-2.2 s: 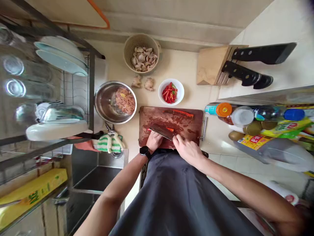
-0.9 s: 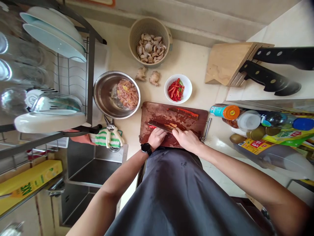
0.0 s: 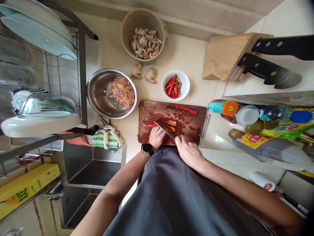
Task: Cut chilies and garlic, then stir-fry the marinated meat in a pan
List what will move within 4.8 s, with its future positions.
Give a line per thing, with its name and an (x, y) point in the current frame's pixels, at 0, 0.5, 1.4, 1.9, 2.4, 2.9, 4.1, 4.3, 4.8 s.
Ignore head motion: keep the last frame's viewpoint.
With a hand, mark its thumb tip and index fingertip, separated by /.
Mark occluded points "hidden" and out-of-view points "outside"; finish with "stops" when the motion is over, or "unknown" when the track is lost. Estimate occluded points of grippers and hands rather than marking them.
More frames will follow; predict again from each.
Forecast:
cleaver with black handle: (166, 128) (180, 127) (163, 124) (164, 128) (167, 126) (162, 125) (163, 129) (164, 132) (164, 129)
right hand: (181, 143)/(178, 140) (182, 138)/(178, 130) (176, 140)/(174, 136) (179, 143)/(177, 141) (180, 140)/(176, 135) (177, 138)/(174, 136) (180, 142)/(176, 137) (181, 145)/(177, 140) (179, 141)/(176, 137)

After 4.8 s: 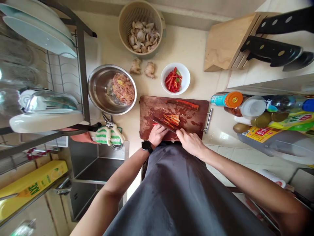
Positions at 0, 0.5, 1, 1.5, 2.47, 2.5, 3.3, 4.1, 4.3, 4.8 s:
cleaver with black handle: (165, 124) (158, 123) (166, 126) (165, 125) (161, 127) (160, 128) stops
left hand: (167, 132)/(172, 129) (167, 131)/(170, 130) (167, 131)/(169, 132) (166, 133)/(171, 130) (160, 132)/(164, 130) (160, 133)/(163, 131) (160, 132)/(164, 131) (160, 132)/(163, 132) (159, 132)/(162, 132) (160, 132)/(164, 130)
right hand: (181, 135)/(177, 132) (177, 131)/(173, 130) (181, 138)/(180, 137) (182, 135)/(178, 132) (178, 137)/(174, 133) (178, 138)/(174, 134) (177, 135)/(174, 133) (174, 137)/(173, 135) stops

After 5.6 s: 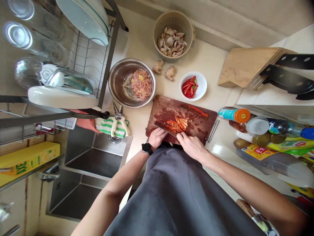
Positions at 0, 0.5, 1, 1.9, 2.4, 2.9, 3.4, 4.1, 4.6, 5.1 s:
cleaver with black handle: (166, 128) (162, 125) (165, 130) (164, 132) (162, 128) (159, 131) (178, 124) (177, 134) (185, 126) (187, 131)
left hand: (166, 135)/(171, 132) (167, 135)/(172, 131) (164, 135)/(169, 132) (162, 135)/(165, 133) (161, 136)/(166, 132) (162, 136)/(165, 135) (163, 134)/(165, 131) (157, 135)/(160, 130) (174, 128)/(165, 123) (181, 124)/(176, 118)
right hand: (182, 140)/(179, 138) (178, 136)/(176, 135) (181, 142)/(177, 139) (179, 142)/(176, 139) (177, 139)/(174, 138) (173, 143)/(172, 141) (181, 138)/(179, 135) (195, 143)/(189, 138) (194, 140)/(189, 137) (185, 143)/(186, 143)

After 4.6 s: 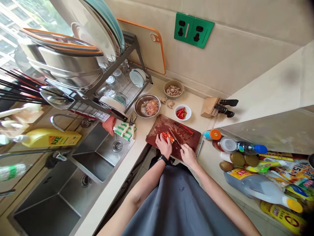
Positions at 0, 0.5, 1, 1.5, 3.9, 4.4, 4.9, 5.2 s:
cleaver with black handle: (175, 138) (177, 141) (189, 120) (199, 138) hidden hidden (183, 142) (180, 145)
red chili half: (186, 129) (186, 129) (186, 129) (186, 129) outside outside (83, 212) (137, 166)
bunch of sliced chili strips: (167, 137) (171, 134) (184, 111) (185, 112) hidden hidden (183, 113) (183, 113)
left hand: (167, 137)/(162, 133) (172, 135)/(170, 131) (185, 111)/(186, 108) (183, 113)/(187, 113) outside outside (69, 218)/(86, 212) (137, 166)/(141, 167)
right hand: (181, 149)/(178, 148) (174, 151)/(175, 153) (183, 127)/(184, 129) (195, 146)/(194, 151) unknown

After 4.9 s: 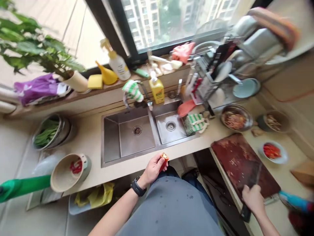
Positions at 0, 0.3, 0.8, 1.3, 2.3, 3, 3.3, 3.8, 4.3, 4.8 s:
cleaver with black handle: (252, 177) (246, 177) (265, 184) (261, 178) (252, 169) (238, 158) (241, 159) (237, 158) (240, 160) (242, 160)
red chili half: (164, 160) (214, 164) (269, 180) (259, 167) (248, 166) (238, 160) hidden hidden hidden (239, 156)
left hand: (164, 157)/(165, 162) (217, 163)/(210, 165) (267, 185)/(255, 178) (255, 174)/(251, 166) (239, 164)/(241, 167) (236, 164)/(231, 166) (236, 164)/(236, 166) (234, 163)/(229, 166) (238, 165)/(233, 167) (237, 165)/(237, 167)
right hand: (244, 183)/(246, 182) (246, 186)/(244, 184) (267, 203)/(261, 196) (262, 194)/(256, 189) (259, 191)/(251, 185) (252, 179)/(243, 174) (255, 180)/(246, 174) (254, 180)/(245, 175) (256, 181)/(246, 175) (254, 179)/(245, 176)

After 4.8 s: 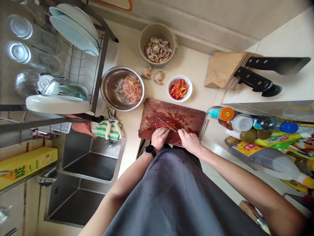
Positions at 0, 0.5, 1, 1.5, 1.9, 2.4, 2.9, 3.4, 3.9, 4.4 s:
cleaver with black handle: (169, 125) (163, 127) (165, 130) (165, 129) (165, 129) (164, 126) (163, 132) (164, 127) (160, 128) (163, 131)
left hand: (168, 133)/(171, 132) (168, 134)/(169, 134) (167, 134)/(168, 137) (167, 134)/(167, 137) (168, 134)/(169, 134) (168, 135)/(170, 133) (165, 136)/(165, 138) (166, 135)/(168, 135) (166, 135)/(167, 136) (165, 136)/(165, 138)
right hand: (182, 136)/(179, 134) (180, 137)/(177, 136) (180, 141)/(176, 138) (178, 140)/(176, 139) (179, 140)/(177, 139) (177, 136)/(175, 136) (179, 142)/(176, 138) (178, 139)/(175, 136) (176, 138)/(174, 137) (176, 141)/(175, 140)

